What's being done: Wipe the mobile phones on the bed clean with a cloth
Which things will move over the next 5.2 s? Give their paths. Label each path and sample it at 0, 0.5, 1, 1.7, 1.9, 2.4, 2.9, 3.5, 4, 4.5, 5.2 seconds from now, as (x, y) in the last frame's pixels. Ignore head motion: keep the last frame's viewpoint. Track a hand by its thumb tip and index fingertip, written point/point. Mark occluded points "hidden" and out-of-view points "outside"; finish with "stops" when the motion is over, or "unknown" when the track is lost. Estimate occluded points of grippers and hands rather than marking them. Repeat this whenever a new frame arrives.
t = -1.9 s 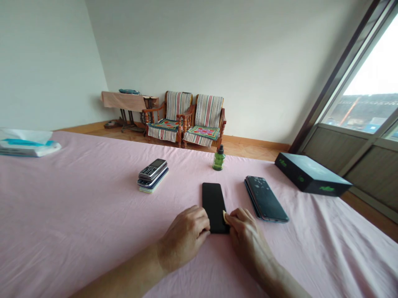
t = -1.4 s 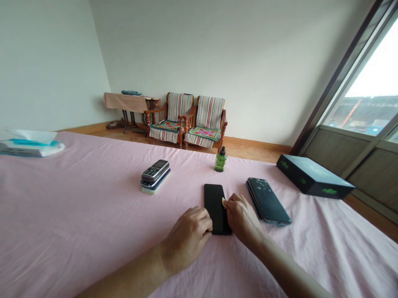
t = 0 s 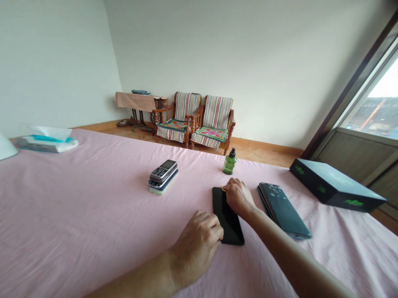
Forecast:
small yellow cloth: (225, 189) (217, 188) (214, 189) (216, 210) (220, 193) (218, 198) (219, 229) (224, 188) (225, 214) (229, 206) (232, 211)
left hand: (219, 238)/(222, 247) (220, 239)/(222, 247) (221, 241)/(221, 246) (216, 239)/(218, 235) (218, 241)/(220, 235) (218, 242)/(219, 236) (211, 239)/(222, 222) (218, 244)/(223, 229) stops
right hand: (228, 189)/(223, 193) (220, 188)/(215, 193) (219, 190)/(211, 193) (225, 211)/(214, 216) (227, 195)/(216, 193) (225, 200)/(213, 203) (225, 239)/(214, 240) (230, 190)/(220, 188) (236, 221)/(219, 218) (238, 211)/(225, 208) (243, 220)/(226, 212)

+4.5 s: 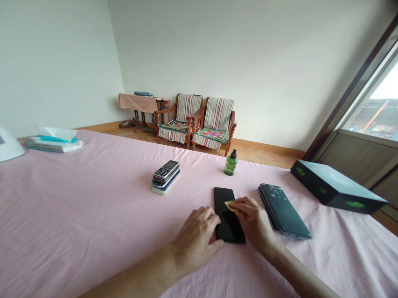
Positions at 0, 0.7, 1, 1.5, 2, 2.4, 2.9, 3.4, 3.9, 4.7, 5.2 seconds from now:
dark smartphone with blue back: (228, 215) (228, 215) (228, 215) (230, 213) (232, 210) (226, 205) (238, 203) (251, 204) (254, 209) (249, 201) (246, 197)
small yellow cloth: (230, 206) (233, 211) (238, 238) (244, 230) (248, 226) (241, 233) (253, 220) (251, 219) (250, 188) (236, 192) (219, 208)
left hand: (222, 243)/(224, 228) (220, 244)/(224, 228) (222, 244)/(225, 227) (219, 241)/(229, 232) (224, 240)/(231, 227) (217, 228)/(224, 220) (217, 218)/(226, 210) (216, 216)/(223, 211) (217, 217)/(226, 214) (217, 217)/(225, 214) (214, 216)/(214, 195)
right hand: (239, 211)/(226, 208) (244, 220)/(227, 212) (245, 240)/(231, 241) (240, 226)/(234, 227) (248, 215)/(243, 215) (241, 221)/(234, 220) (250, 210)/(245, 210) (251, 211)/(245, 209) (253, 186)/(244, 181) (242, 200)/(229, 191) (227, 217)/(211, 206)

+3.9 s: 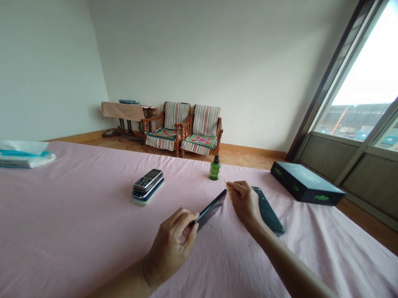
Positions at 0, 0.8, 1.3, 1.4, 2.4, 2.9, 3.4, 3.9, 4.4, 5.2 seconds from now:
dark smartphone with blue back: (210, 210) (208, 211) (211, 206) (211, 206) (210, 222) (210, 218) (208, 211) (209, 206) (200, 211) (201, 208)
small yellow cloth: (229, 191) (216, 197) (198, 214) (190, 221) (230, 212) (226, 208) (216, 206) (200, 219) (218, 197) (225, 210)
left hand: (196, 223)/(204, 220) (195, 223)/(204, 219) (193, 222)/(193, 201) (194, 223)/(191, 200) (209, 251)/(216, 252) (203, 245)/(213, 247) (195, 227)/(202, 222) (190, 221)/(197, 209) (185, 211)/(196, 203) (183, 207)/(192, 200)
right hand: (232, 189)/(224, 185) (221, 204)/(210, 197) (206, 223)/(190, 213) (198, 229)/(183, 220) (231, 203)/(225, 197) (227, 202)/(223, 194) (221, 207)/(212, 196) (209, 225)/(195, 212) (227, 202)/(217, 190) (229, 208)/(224, 215)

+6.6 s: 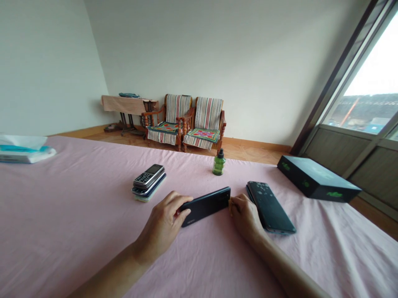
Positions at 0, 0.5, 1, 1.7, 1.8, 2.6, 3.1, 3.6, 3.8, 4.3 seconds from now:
dark smartphone with blue back: (205, 206) (207, 207) (204, 211) (198, 204) (198, 204) (209, 204) (208, 210) (207, 209) (210, 212) (209, 215)
small yellow cloth: (230, 204) (230, 206) (230, 207) (232, 216) (230, 217) (239, 213) (239, 214) (239, 206) (238, 199) (229, 201)
left hand: (187, 209)/(195, 199) (187, 213)/(196, 208) (186, 205)/(189, 202) (182, 197)/(182, 195) (182, 197)/(182, 196) (186, 218)/(198, 205) (201, 239)/(212, 236) (191, 212)/(198, 207) (192, 211)/(196, 207) (194, 214)/(199, 212)
right hand: (233, 203)/(230, 213) (233, 205)/(231, 214) (230, 203)/(231, 214) (227, 199)/(223, 203) (226, 200)/(222, 204) (232, 194)/(232, 201) (230, 196)/(230, 203) (237, 188)/(232, 195) (239, 189)/(234, 190) (231, 199)/(223, 193)

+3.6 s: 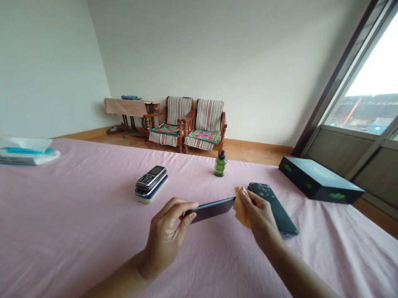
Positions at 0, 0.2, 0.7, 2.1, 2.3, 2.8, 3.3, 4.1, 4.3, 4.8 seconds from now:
dark smartphone with blue back: (209, 210) (212, 213) (211, 217) (219, 212) (221, 212) (216, 218) (222, 212) (214, 217) (214, 217) (212, 210)
small yellow cloth: (241, 207) (240, 200) (231, 202) (203, 211) (197, 216) (236, 197) (194, 221) (235, 198) (235, 198) (233, 204)
left hand: (193, 213)/(200, 208) (194, 212)/(198, 208) (196, 216)/(201, 213) (198, 222)/(201, 209) (197, 223)/(198, 205) (196, 223)/(201, 213) (198, 226)/(199, 201) (198, 230)/(199, 229) (197, 231)/(197, 233) (193, 216)/(197, 215)
right hand: (239, 190)/(234, 196) (241, 190)/(235, 192) (233, 201)/(225, 194) (208, 220)/(195, 215) (202, 230)/(188, 221) (239, 197)/(231, 191) (202, 233)/(188, 228) (239, 197)/(231, 191) stops

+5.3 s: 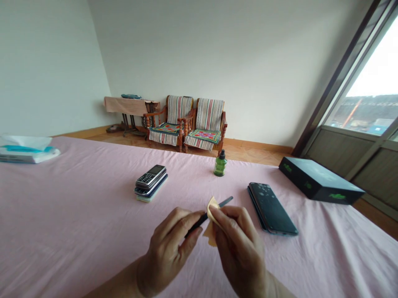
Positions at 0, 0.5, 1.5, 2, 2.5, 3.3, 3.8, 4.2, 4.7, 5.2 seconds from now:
dark smartphone with blue back: (206, 216) (212, 205) (205, 220) (210, 212) (205, 215) (201, 211) (199, 209) (197, 207) (202, 208) (196, 208)
small yellow cloth: (211, 221) (209, 214) (223, 222) (213, 229) (220, 225) (226, 209) (217, 204) (206, 210) (214, 217) (222, 214)
left hand: (197, 228)/(207, 217) (196, 221)/(199, 214) (199, 233)/(205, 224) (194, 229)/(206, 220) (198, 221)/(201, 216) (197, 221)/(204, 216) (195, 218)/(203, 209) (198, 220)/(205, 217) (198, 218)/(204, 212) (196, 218)/(203, 211)
right hand: (222, 227)/(211, 209) (218, 227)/(205, 208) (226, 206)/(220, 207) (219, 220)/(208, 206) (224, 213)/(215, 209) (229, 209)/(224, 203) (226, 223)/(214, 211) (218, 233)/(203, 219) (221, 228)/(205, 220) (227, 221)/(215, 210)

